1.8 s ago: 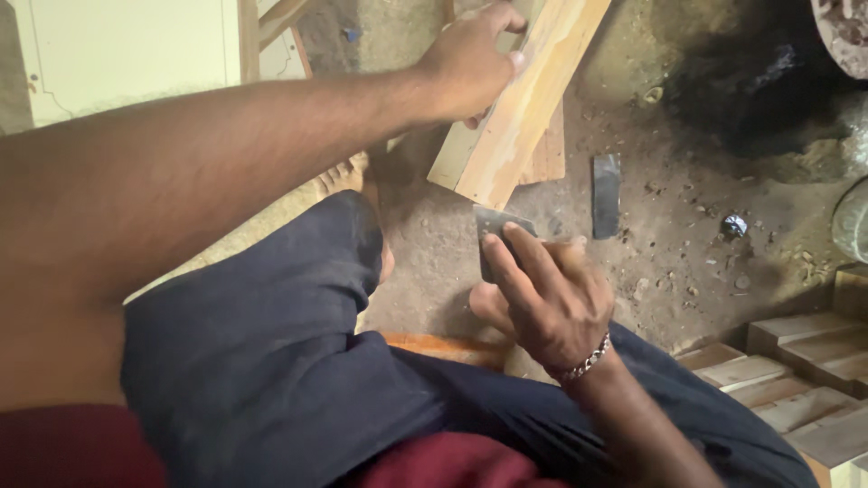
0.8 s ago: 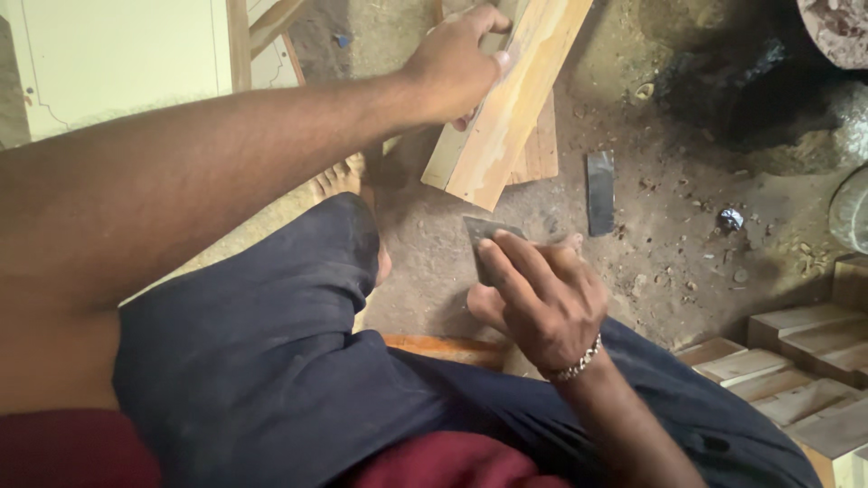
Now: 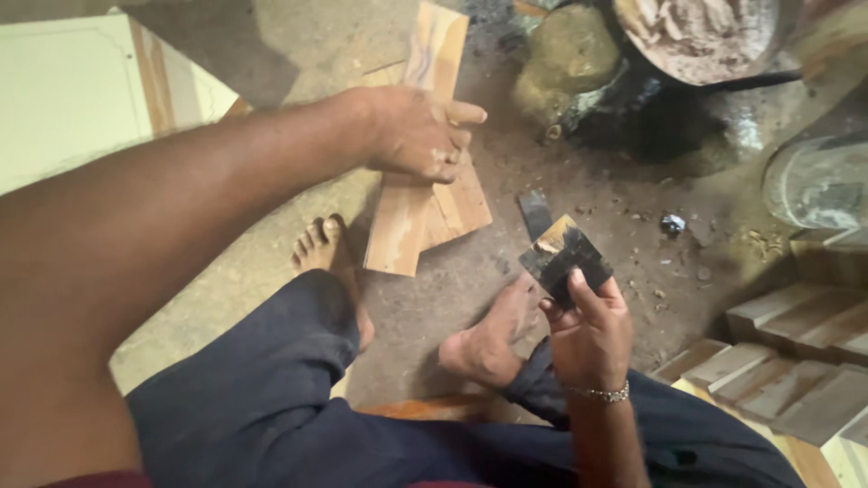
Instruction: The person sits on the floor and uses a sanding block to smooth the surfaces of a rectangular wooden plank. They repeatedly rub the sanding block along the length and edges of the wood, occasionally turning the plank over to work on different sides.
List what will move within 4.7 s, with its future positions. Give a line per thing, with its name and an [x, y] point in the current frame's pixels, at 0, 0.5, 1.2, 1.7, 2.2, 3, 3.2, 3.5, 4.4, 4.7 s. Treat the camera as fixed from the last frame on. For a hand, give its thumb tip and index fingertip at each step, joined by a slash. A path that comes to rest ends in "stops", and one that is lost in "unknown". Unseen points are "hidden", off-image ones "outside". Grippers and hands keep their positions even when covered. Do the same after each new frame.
rectangular wooden box piece: [420, 138] [441, 135] [418, 152] [402, 162] [421, 163] [426, 171] [433, 175] [434, 166] [434, 162] [445, 157]
flat metal putty scraper: [566, 260] [761, 48] outside outside [564, 140] [556, 143] [580, 137] [580, 74] [428, 204] [541, 161]
left hand: [405, 153]/[428, 167] [433, 177]/[430, 118] [351, 231]/[321, 135] [335, 237]/[301, 173] [356, 258]/[328, 212] [368, 270]/[333, 225] [382, 274]/[341, 227] [384, 281]/[344, 222] [388, 259]/[354, 220] [390, 268]/[356, 219]
right hand: [580, 274]/[580, 256] [758, 62]/[765, 38] outside outside [563, 151]/[580, 136] [555, 155]/[563, 139] [576, 145]/[592, 136] [573, 74]/[583, 57] [462, 200]/[450, 190] [551, 153]/[550, 141]

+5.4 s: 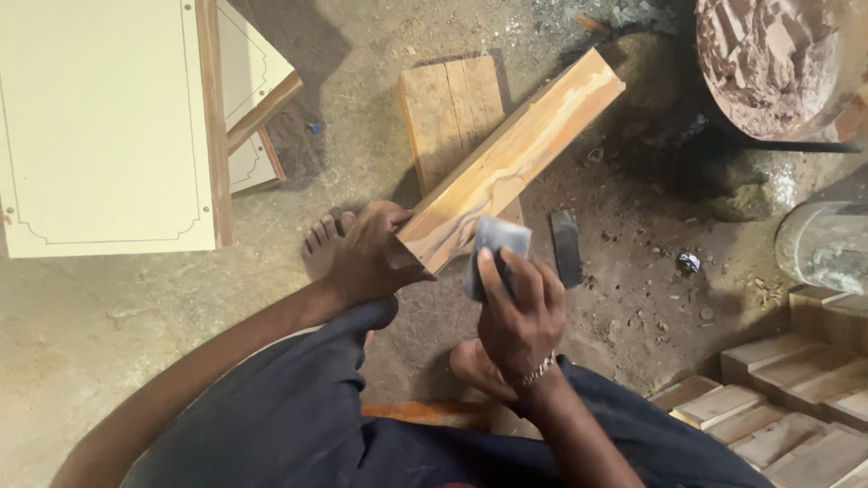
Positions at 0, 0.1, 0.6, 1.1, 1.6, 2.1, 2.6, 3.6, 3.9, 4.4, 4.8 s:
rectangular wooden box piece: [510, 161] [509, 162] [506, 160] [514, 152] [518, 153] [520, 153] [524, 152] [555, 139] [546, 139] [555, 175] [542, 180]
flat metal putty scraper: [496, 258] [512, 252] [459, 262] [458, 295] [483, 238] [456, 300] [445, 287] [704, 306] [708, 304] [705, 261] [672, 176]
left hand: [433, 278]/[407, 214] [431, 279]/[407, 211] [427, 269]/[411, 212] [422, 259]/[408, 213] [413, 250]/[412, 216] [414, 250]/[413, 216] [416, 247]/[413, 217] [464, 160]/[519, 81] [503, 139]/[589, 174] [513, 182]/[576, 188] [548, 131]/[522, 114]
right hand: [495, 268]/[488, 250] [512, 257]/[509, 242] [468, 284]/[460, 250] [463, 315]/[444, 296] [487, 257]/[475, 232] [453, 311]/[442, 299] [463, 302]/[445, 274] [714, 316]/[725, 295] [716, 315]/[730, 297] [719, 270]/[725, 251] [675, 212]/[692, 182]

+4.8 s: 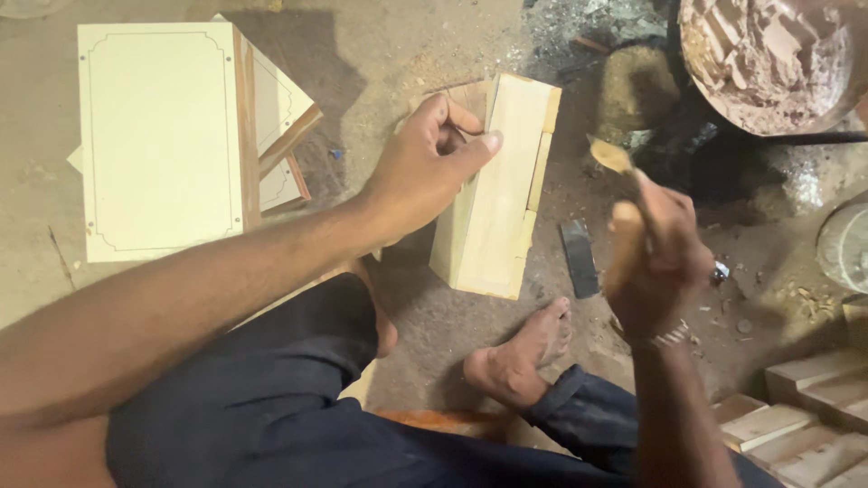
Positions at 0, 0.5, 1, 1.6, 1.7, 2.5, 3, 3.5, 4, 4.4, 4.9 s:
rectangular wooden box piece: [499, 187] [484, 186] [488, 182] [490, 181] [489, 181] [490, 178] [489, 179] [491, 176] stops
flat metal putty scraper: [624, 169] [560, 113] [609, 140] [579, 75] [572, 71] [526, 251] [556, 150] [552, 139] [571, 208] [545, 171] [539, 115]
left hand: [494, 141]/[475, 128] [483, 138]/[467, 129] [483, 137]/[467, 129] [492, 132]/[476, 123] [492, 132]/[476, 123] [493, 129]/[477, 122] [493, 130]/[477, 121] [494, 128]/[478, 119] [492, 130]/[476, 121] [488, 128]/[473, 119] [491, 123]/[477, 114]
right hand: [634, 204]/[643, 173] [573, 141]/[570, 115] [615, 162]/[621, 136] [620, 84]/[607, 69] [608, 82]/[596, 64] [519, 245]/[528, 238] [584, 177]/[571, 156] [609, 167]/[580, 156] [629, 230]/[603, 220] [562, 208]/[540, 189] [583, 127]/[549, 122]

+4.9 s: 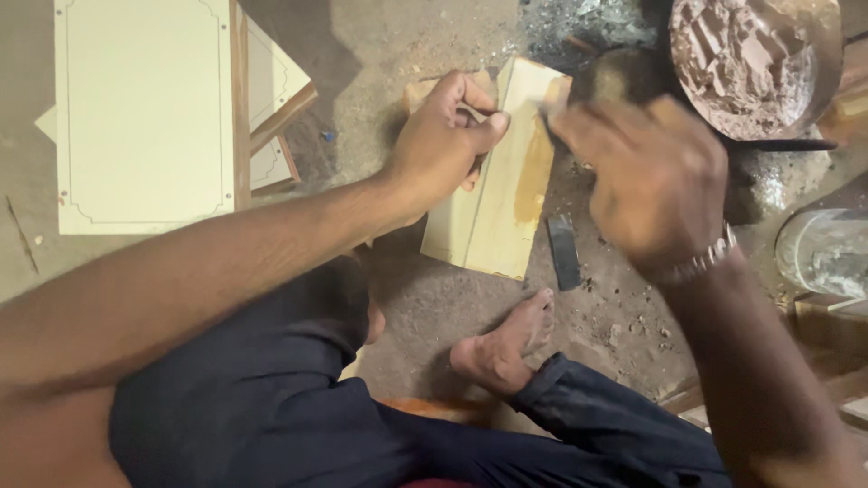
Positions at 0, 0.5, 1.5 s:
flat metal putty scraper: [562, 114] [573, 257] [533, 313]
right hand: [606, 127]/[570, 121] [582, 283]/[565, 268] [543, 351]/[535, 327]

